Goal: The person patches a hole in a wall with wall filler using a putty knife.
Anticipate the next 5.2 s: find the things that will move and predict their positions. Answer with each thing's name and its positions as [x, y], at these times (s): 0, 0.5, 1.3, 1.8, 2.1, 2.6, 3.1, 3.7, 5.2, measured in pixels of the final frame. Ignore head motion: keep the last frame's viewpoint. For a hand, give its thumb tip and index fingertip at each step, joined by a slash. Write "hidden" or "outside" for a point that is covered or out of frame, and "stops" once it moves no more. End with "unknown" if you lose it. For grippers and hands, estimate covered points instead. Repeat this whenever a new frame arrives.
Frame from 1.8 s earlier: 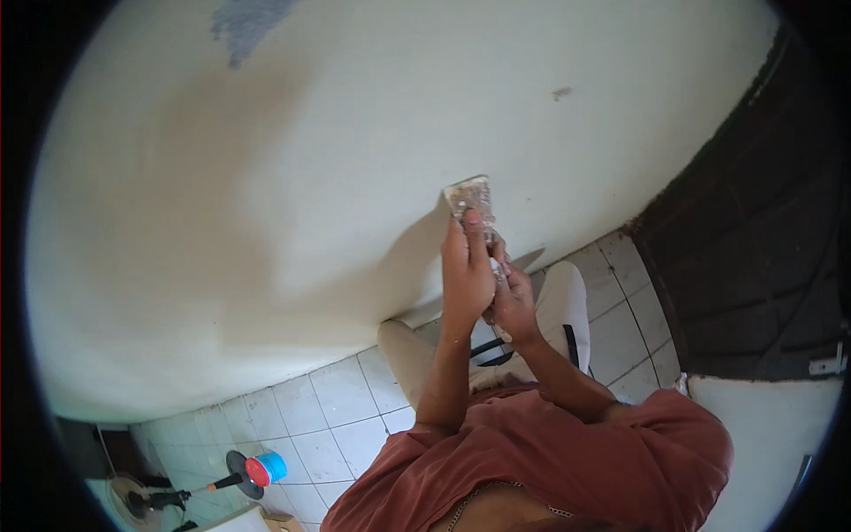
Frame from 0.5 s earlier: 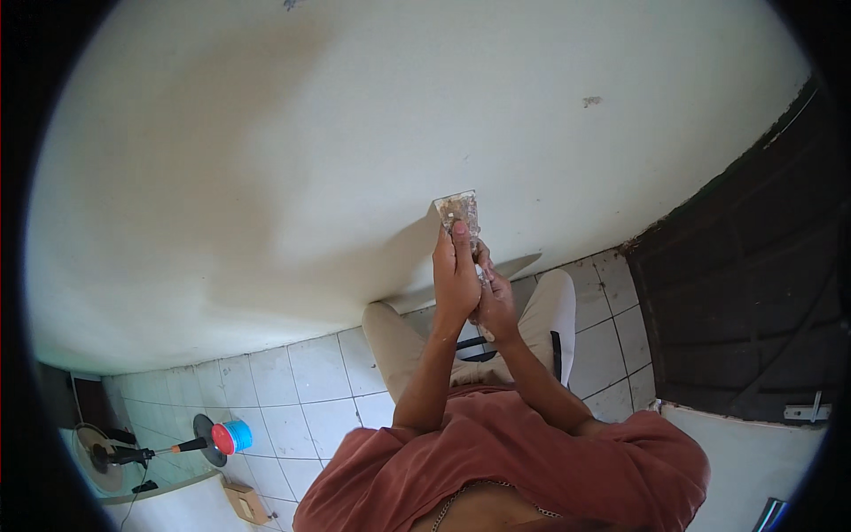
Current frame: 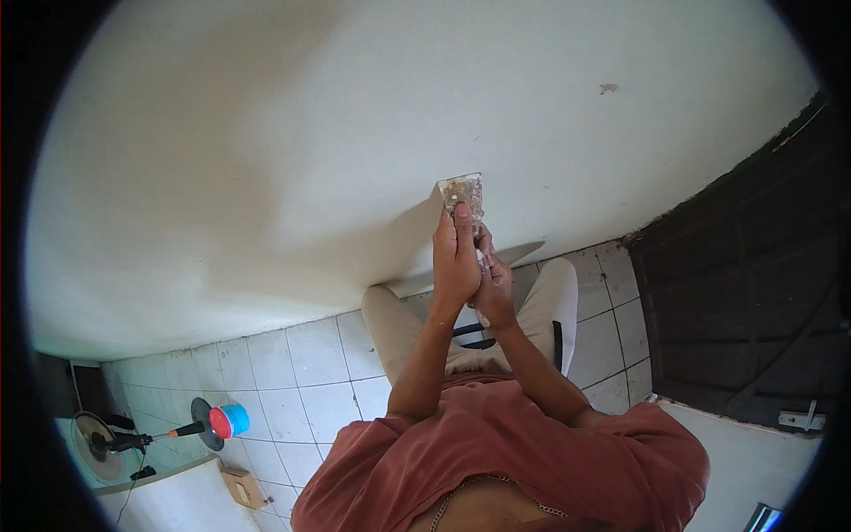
metal putty knife: [467, 202] [466, 200] [465, 199] [465, 197] [456, 136] [470, 194] [476, 196] [474, 195] [469, 207]
left hand: [462, 205]/[479, 219] [461, 203]/[479, 216] [460, 201]/[475, 217] [459, 198]/[475, 215] [453, 150]/[474, 176] [464, 201]/[478, 224] [470, 201]/[486, 220] [472, 200]/[482, 224] [465, 213]/[481, 233]
right hand: [480, 253]/[464, 251] [476, 250]/[462, 253] [473, 251]/[455, 246] [471, 249]/[455, 243] [470, 226]/[452, 210] [479, 256]/[462, 256] [485, 254]/[467, 253] [482, 252]/[466, 253] [479, 265]/[463, 262]

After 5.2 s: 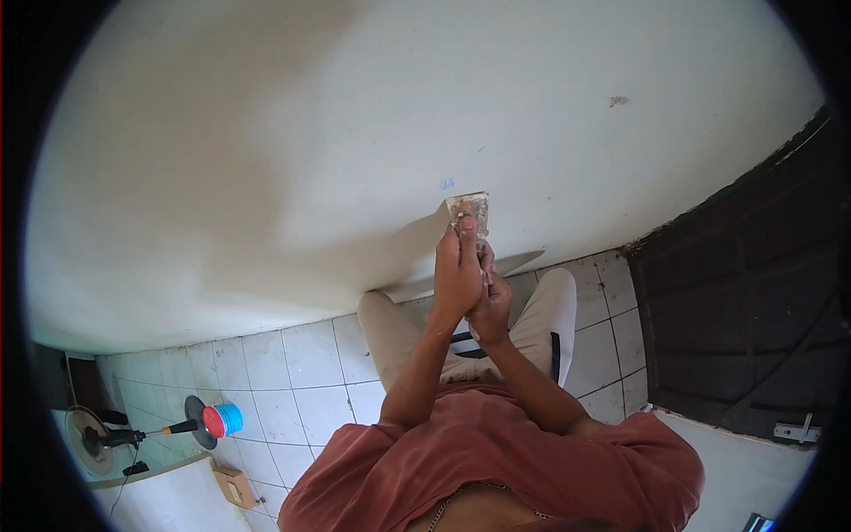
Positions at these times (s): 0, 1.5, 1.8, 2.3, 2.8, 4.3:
right hand: [481, 274]/[464, 271] [473, 274]/[468, 253] [474, 268]/[459, 256] [477, 270]/[461, 258] [474, 264]/[463, 244] [469, 270]/[457, 257]

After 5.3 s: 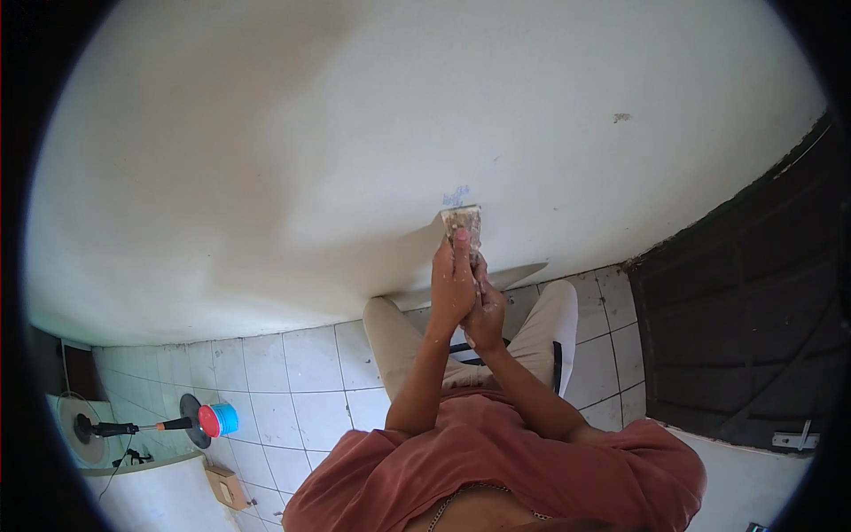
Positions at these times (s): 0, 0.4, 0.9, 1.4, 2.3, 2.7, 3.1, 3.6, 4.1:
metal putty knife: [465, 226] [467, 222] [467, 214] [465, 220] [462, 218] [470, 206] [465, 230] [467, 213] [462, 227]

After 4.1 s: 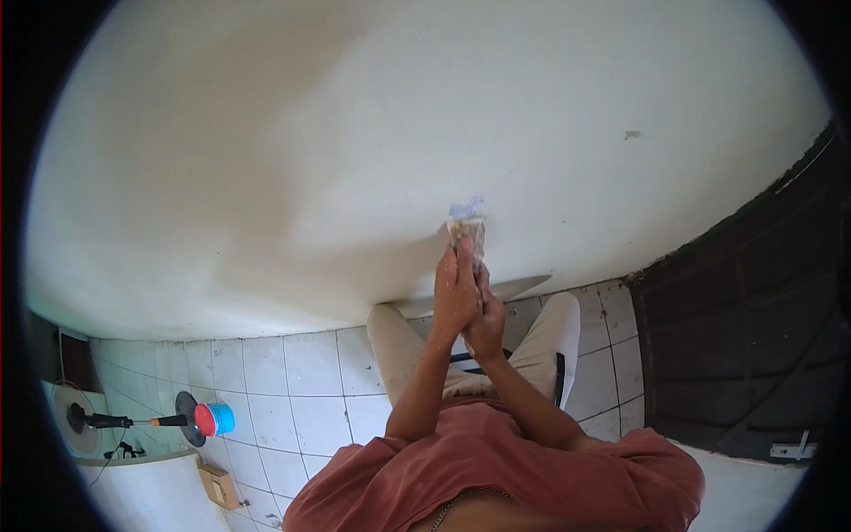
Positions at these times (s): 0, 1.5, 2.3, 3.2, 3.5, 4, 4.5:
metal putty knife: [471, 237] [470, 229] [465, 231] [466, 218] [463, 241] stops
right hand: [476, 286]/[465, 272] [469, 287]/[460, 285] [465, 284]/[457, 270] [465, 285]/[457, 269] [465, 296]/[455, 291] [466, 289]/[457, 276] [466, 298]/[457, 287]

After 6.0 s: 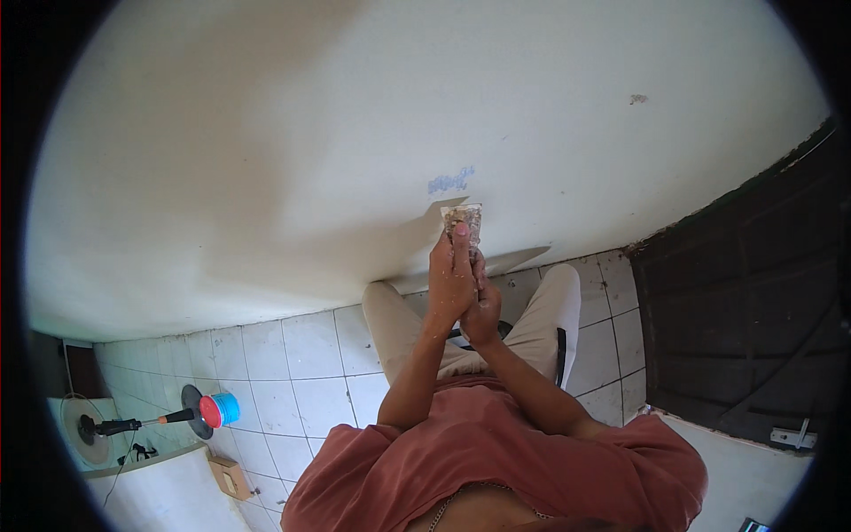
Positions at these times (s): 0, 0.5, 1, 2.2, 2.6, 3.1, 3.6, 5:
metal putty knife: [467, 223] [464, 249] [438, 233] [459, 233] [455, 214] [457, 225] [457, 226] [456, 218]
left hand: [459, 225]/[471, 247] [464, 247]/[474, 261] [436, 228]/[448, 250] [455, 228]/[470, 251] [454, 216]/[467, 238] [452, 227]/[465, 252] [453, 228]/[463, 251] [452, 220]/[464, 243]
right hand: [469, 277]/[454, 271] [470, 285]/[464, 266] [445, 280]/[444, 259] [463, 273]/[460, 254] stops

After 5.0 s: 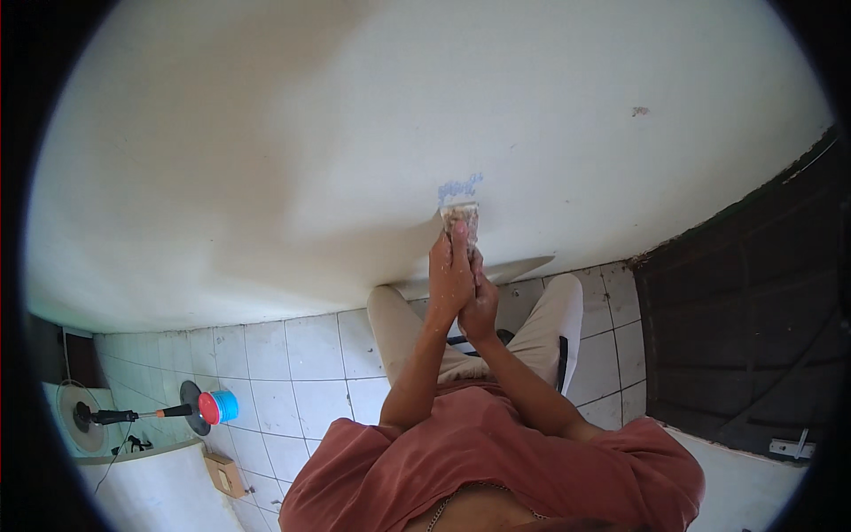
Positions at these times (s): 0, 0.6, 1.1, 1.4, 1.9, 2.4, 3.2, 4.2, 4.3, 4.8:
metal putty knife: [464, 222] [463, 215] [461, 225] [462, 219] [461, 220] [464, 207] [468, 193] [468, 208] [466, 203] [462, 198]
left hand: [460, 223]/[471, 247] [460, 216]/[472, 240] [457, 224]/[469, 247] [458, 218]/[470, 240] [458, 215]/[471, 240] [460, 210]/[473, 236] [461, 201]/[476, 232] [465, 205]/[477, 236] [464, 198]/[476, 228] [461, 203]/[472, 230]
right hand: [464, 276]/[461, 259] [460, 271]/[459, 251] [463, 275]/[458, 266] [461, 273]/[457, 256] [464, 266]/[459, 250] [462, 265]/[456, 246] [469, 257]/[456, 245] [472, 260]/[463, 245] [470, 256]/[459, 241] [466, 258]/[453, 249]

